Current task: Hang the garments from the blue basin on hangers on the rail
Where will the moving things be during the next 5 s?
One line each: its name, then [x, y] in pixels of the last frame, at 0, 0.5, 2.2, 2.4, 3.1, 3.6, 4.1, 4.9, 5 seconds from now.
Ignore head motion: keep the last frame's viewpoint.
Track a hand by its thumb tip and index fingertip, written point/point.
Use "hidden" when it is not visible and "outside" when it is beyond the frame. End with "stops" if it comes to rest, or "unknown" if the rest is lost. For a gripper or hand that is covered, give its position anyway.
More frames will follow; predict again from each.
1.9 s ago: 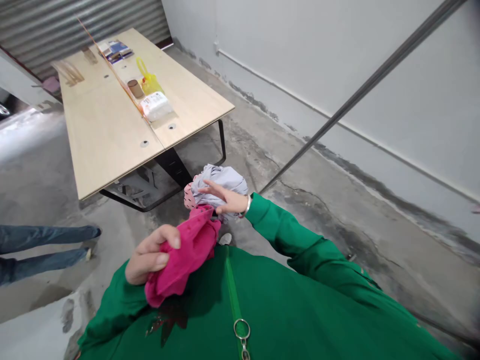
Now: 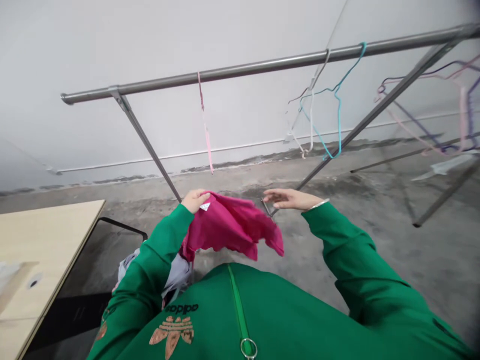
magenta shirt: [229, 225] [214, 235] [233, 214] [240, 213] [238, 198] [227, 205] [216, 198] [239, 190] [240, 189]
pink wire hanger: [205, 125] hidden [236, 186] [253, 186] [255, 182] [235, 173] [221, 160] [255, 150] [257, 147]
left hand: [215, 195]/[213, 197] [219, 206]/[216, 211] [202, 191]/[206, 189] [200, 181]/[206, 180] [226, 180]/[234, 174] [201, 167]/[205, 166] [189, 164]/[193, 160] [182, 171]/[183, 168] [176, 165]/[176, 168]

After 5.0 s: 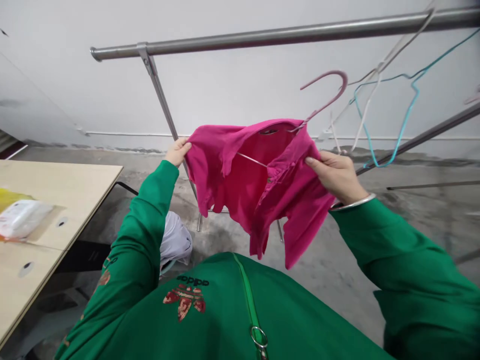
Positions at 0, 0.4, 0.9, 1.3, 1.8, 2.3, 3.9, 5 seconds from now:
magenta shirt: [255, 180] [256, 187] [256, 185] [250, 179] [240, 179] [232, 181] [175, 144] [178, 140]
light gray shirt: [174, 240] [174, 240] [174, 240] [174, 240] [174, 240] [174, 240] [174, 240] [145, 228]
pink wire hanger: [287, 136] [288, 147] [271, 152] [262, 145] [252, 147] [239, 148] [181, 69] [181, 69]
left hand: [193, 143]/[193, 145] [197, 164]/[199, 154] [217, 157]/[212, 158] [223, 149]/[218, 153] [216, 152]/[211, 157] [200, 151]/[199, 156] [182, 226]/[186, 221] [142, 228]/[148, 227]
right hand: [307, 162]/[302, 165] [314, 164]/[306, 163] [292, 168]/[286, 171] [289, 160]/[288, 156] [279, 152]/[273, 150] [276, 168]/[273, 168] [184, 146]/[187, 128] [163, 252]/[162, 236]

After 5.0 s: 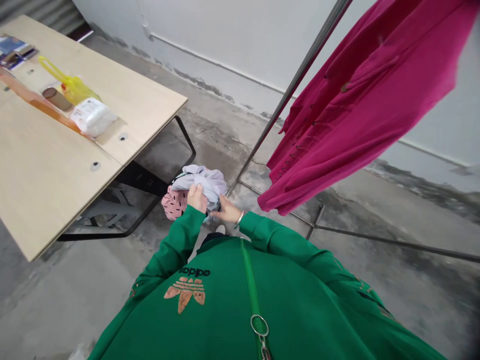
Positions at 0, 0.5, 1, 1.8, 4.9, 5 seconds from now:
light gray shirt: [204, 185] [301, 203] outside hidden hidden hidden
left hand: [199, 182]/[202, 182] [234, 186]/[234, 184] [315, 166]/[319, 162] outside outside outside
right hand: [210, 214]/[211, 196] [328, 161]/[283, 165] outside/[413, 186] unknown

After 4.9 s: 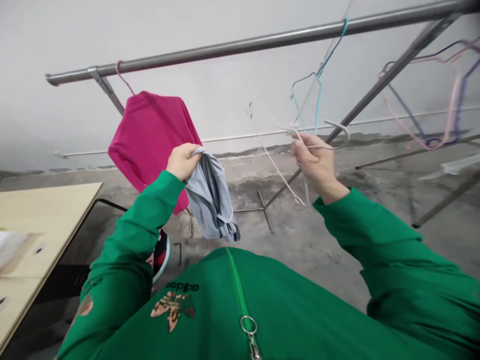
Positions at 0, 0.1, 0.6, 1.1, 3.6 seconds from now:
light gray shirt: [211, 195] [212, 190] [215, 178] [226, 188] [216, 178]
white wire hanger: [293, 150] [289, 160] [220, 182] [239, 168] [200, 157]
left hand: [198, 153]/[203, 152] [199, 147]/[203, 148] [216, 146]/[219, 146] [184, 161]/[190, 157] [174, 155]/[179, 150]
right hand: [295, 140]/[289, 135] [312, 148]/[305, 151] [223, 177]/[228, 182] [235, 155]/[242, 159] [263, 155]/[268, 155]

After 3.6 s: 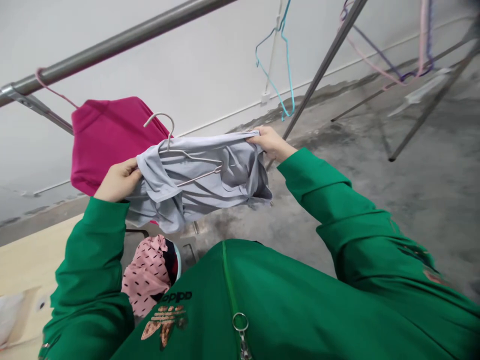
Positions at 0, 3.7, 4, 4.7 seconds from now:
light gray shirt: [203, 178] [208, 215] [209, 217] [199, 208]
white wire hanger: [180, 160] [210, 207] [213, 211] [192, 210]
left hand: [149, 168]/[153, 160] [194, 204]/[197, 211] [211, 218]/[210, 214] [163, 178]/[173, 171]
right hand: [244, 139]/[249, 138] [239, 187]/[230, 190] [235, 189]/[227, 195] [233, 192]/[228, 196]

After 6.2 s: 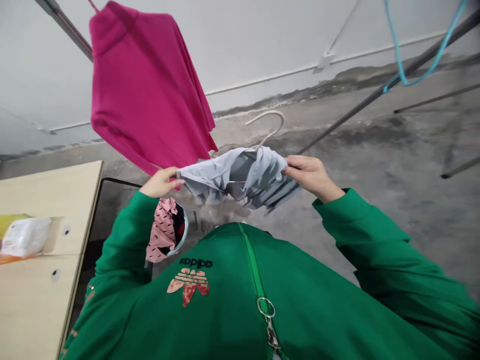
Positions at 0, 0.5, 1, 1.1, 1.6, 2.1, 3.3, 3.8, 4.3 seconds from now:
light gray shirt: [236, 177] [235, 167] [233, 176] [230, 176] [234, 162] [228, 171] [249, 154] [255, 159] [241, 155]
white wire hanger: [255, 150] [257, 139] [240, 150] [242, 150] [219, 148] [244, 150] [262, 130] [258, 120] [236, 100]
left hand: [184, 177]/[183, 174] [186, 160]/[188, 164] [194, 158]/[204, 156] [195, 158]/[205, 156] [185, 159]/[192, 161] [196, 150]/[200, 156] [256, 162]/[260, 163] [260, 139]/[255, 115] [251, 90]/[244, 107]
right hand: [277, 169]/[276, 171] [273, 167]/[278, 167] [257, 149]/[255, 157] [246, 152]/[247, 152] [260, 128]/[263, 124] [237, 112]/[247, 139] [287, 54]/[278, 97] [277, 59]/[261, 93] [258, 124]/[255, 131]

